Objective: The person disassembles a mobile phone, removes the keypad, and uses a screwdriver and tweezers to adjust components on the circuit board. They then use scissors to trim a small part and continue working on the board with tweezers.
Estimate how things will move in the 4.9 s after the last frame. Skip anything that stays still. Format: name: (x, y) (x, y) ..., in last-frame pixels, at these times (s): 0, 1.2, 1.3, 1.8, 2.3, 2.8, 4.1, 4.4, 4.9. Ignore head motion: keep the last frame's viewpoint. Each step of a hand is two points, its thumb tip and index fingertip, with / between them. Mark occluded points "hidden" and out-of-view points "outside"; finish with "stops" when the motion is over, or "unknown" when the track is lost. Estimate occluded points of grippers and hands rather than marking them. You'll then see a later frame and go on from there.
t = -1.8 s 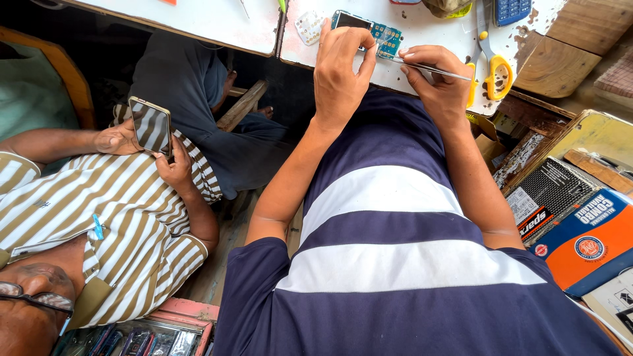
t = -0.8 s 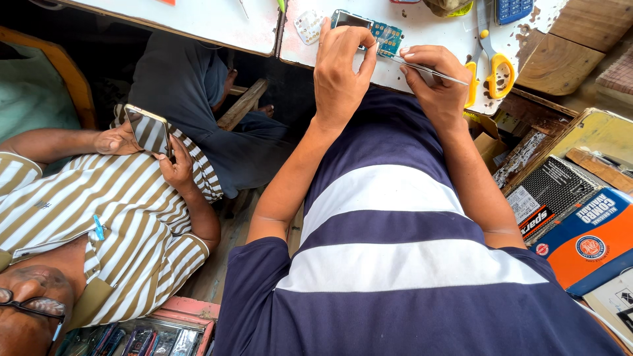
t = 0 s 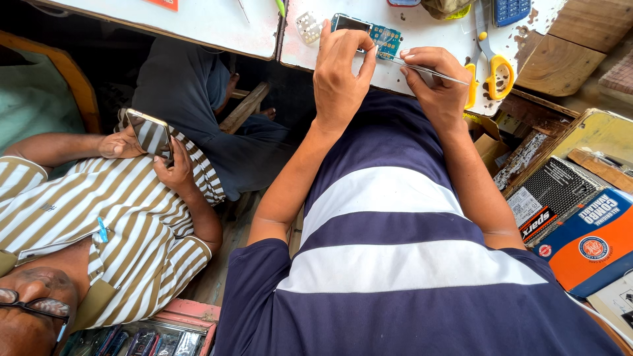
left hand: (372, 47)/(369, 46) (373, 46)/(369, 45) (373, 46)/(369, 46) (373, 46)/(369, 46) (373, 48)/(370, 48) (375, 48)/(369, 48) (366, 61)/(381, 49) (367, 63)/(380, 54) (366, 62)/(388, 43)

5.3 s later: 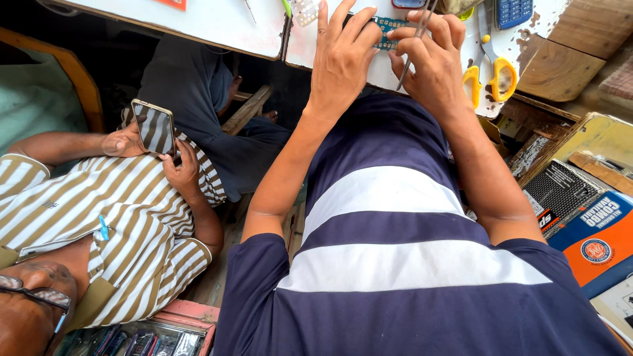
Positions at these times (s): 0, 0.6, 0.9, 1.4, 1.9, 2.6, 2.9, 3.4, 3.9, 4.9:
teal phone circuit board with screen: (378, 31) (379, 29) (374, 32) (374, 33) (371, 40) (358, 36) stops
metal tweezers: (414, 47) (404, 54) (414, 46) (413, 51) (436, 59) (401, 13) (408, 18) (392, 44) (394, 44) (449, 31)
white keypad dome sheet: (306, 11) (306, 11) (306, 11) (306, 11) (306, 11) (340, 34) (347, 43) (340, 52) (346, 60) outside
left hand: (376, 45)/(377, 33) (374, 43)/(374, 23) (373, 45)/(375, 20) (374, 46)/(373, 21) (372, 55)/(367, 30) (380, 107)/(375, 105) (334, 65)/(327, 55) (340, 62)/(339, 56) (345, 71)/(342, 63) (300, 9)/(295, 9)
right hand: (398, 52)/(400, 53) (399, 62)/(396, 68) (396, 56)/(399, 53) (397, 53)/(402, 60) (412, 45)/(420, 45) (361, 20)/(386, 2) (370, 33)/(394, 15) (356, 58)/(363, 55) (356, 60)/(371, 54) (411, 51)/(428, 39)

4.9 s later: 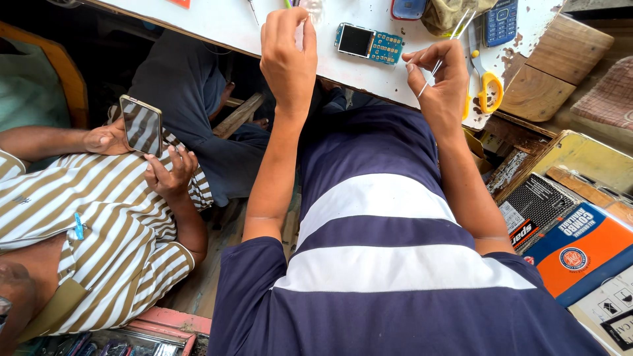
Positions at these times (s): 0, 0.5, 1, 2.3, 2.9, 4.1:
teal phone circuit board with screen: (369, 44) (369, 44) (384, 44) (383, 39) (378, 37) (378, 42)
metal tweezers: (445, 53) (448, 48) (453, 51) (434, 51) (423, 46) (418, 46)
left hand: (308, 18)/(303, 18) (376, 65)/(368, 56) (390, 57)/(386, 53) (386, 48)/(380, 50) (385, 46)/(379, 50) (384, 49)/(377, 54)
right hand: (409, 68)/(426, 59) (411, 61)/(428, 52) (418, 61)/(433, 54) (408, 60)/(416, 52) (400, 52)/(406, 49) (397, 55)/(416, 33)

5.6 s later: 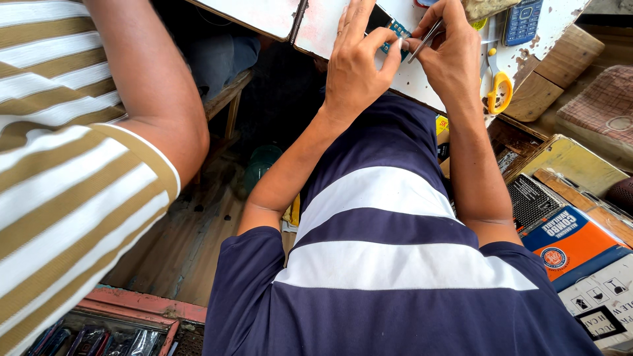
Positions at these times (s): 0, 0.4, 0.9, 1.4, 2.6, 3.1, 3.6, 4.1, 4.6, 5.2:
metal tweezers: (427, 38) (427, 38) (437, 35) (439, 53) (449, 51) (457, 51) (425, 53) hidden hidden (425, 33)
white keypad dome sheet: outside outside outside outside outside outside outside (384, 43) (401, 62) (398, 72)
left hand: (391, 45)/(389, 40) (378, 50)/(394, 42) (385, 53)/(392, 45) (385, 49)/(400, 26) (379, 32)/(392, 19) (334, 2)/outside outside (377, 45)/(376, 29) (382, 64)/(380, 49) (397, 73)/(384, 55)
right hand: (404, 44)/(426, 25) (403, 44)/(426, 27) (410, 40)/(431, 29) (405, 63)/(421, 55) (418, 58)/(433, 54) (440, 65)/(436, 60) (433, 84)/(425, 84) (400, 55)/(413, 36) (419, 63)/(429, 55) (408, 69)/(422, 63)

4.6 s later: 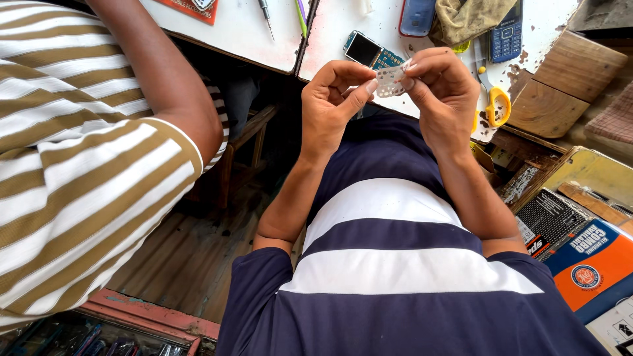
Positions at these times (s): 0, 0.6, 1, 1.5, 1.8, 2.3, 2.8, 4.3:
white keypad dome sheet: (392, 81) (389, 90) (392, 91) (392, 91) (317, 37) (324, 43) stops
left hand: (371, 84)/(368, 72) (385, 91)/(371, 77) (388, 94)/(372, 78) (384, 92)/(376, 82) (318, 38)/(318, 24) (389, 79)/(378, 64) (388, 77)/(383, 77) (379, 78)/(377, 73)
right hand: (405, 81)/(413, 73) (395, 87)/(406, 80) (399, 89)/(407, 81) (410, 81)/(414, 77) (430, 69)/(431, 66) (416, 80)/(416, 80) (415, 82)/(416, 79) (390, 76)/(394, 72)

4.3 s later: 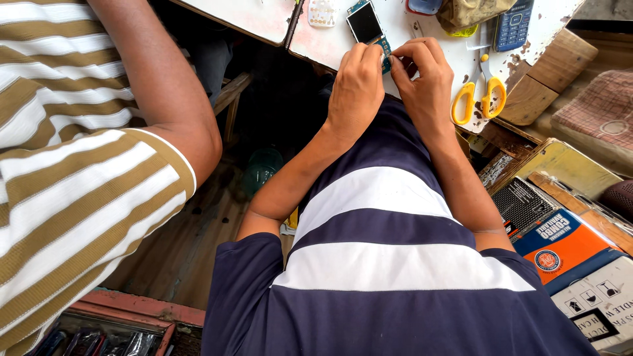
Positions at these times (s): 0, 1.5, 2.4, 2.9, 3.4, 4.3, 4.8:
teal phone circuit board with screen: (370, 36) (372, 39) (373, 40) (379, 36) (388, 31) (394, 47) (402, 50)
left hand: (380, 60)/(379, 54) (381, 61)/(379, 56) (385, 62)/(383, 57) (389, 68)/(392, 55) (382, 73)/(385, 58) (376, 75)/(357, 59) (385, 78)/(364, 65)
right hand: (393, 59)/(398, 55) (395, 53)/(405, 53) (394, 55)/(405, 57) (403, 55)/(407, 53) (413, 64)/(409, 47) (405, 72)/(403, 52) (406, 75)/(410, 58)

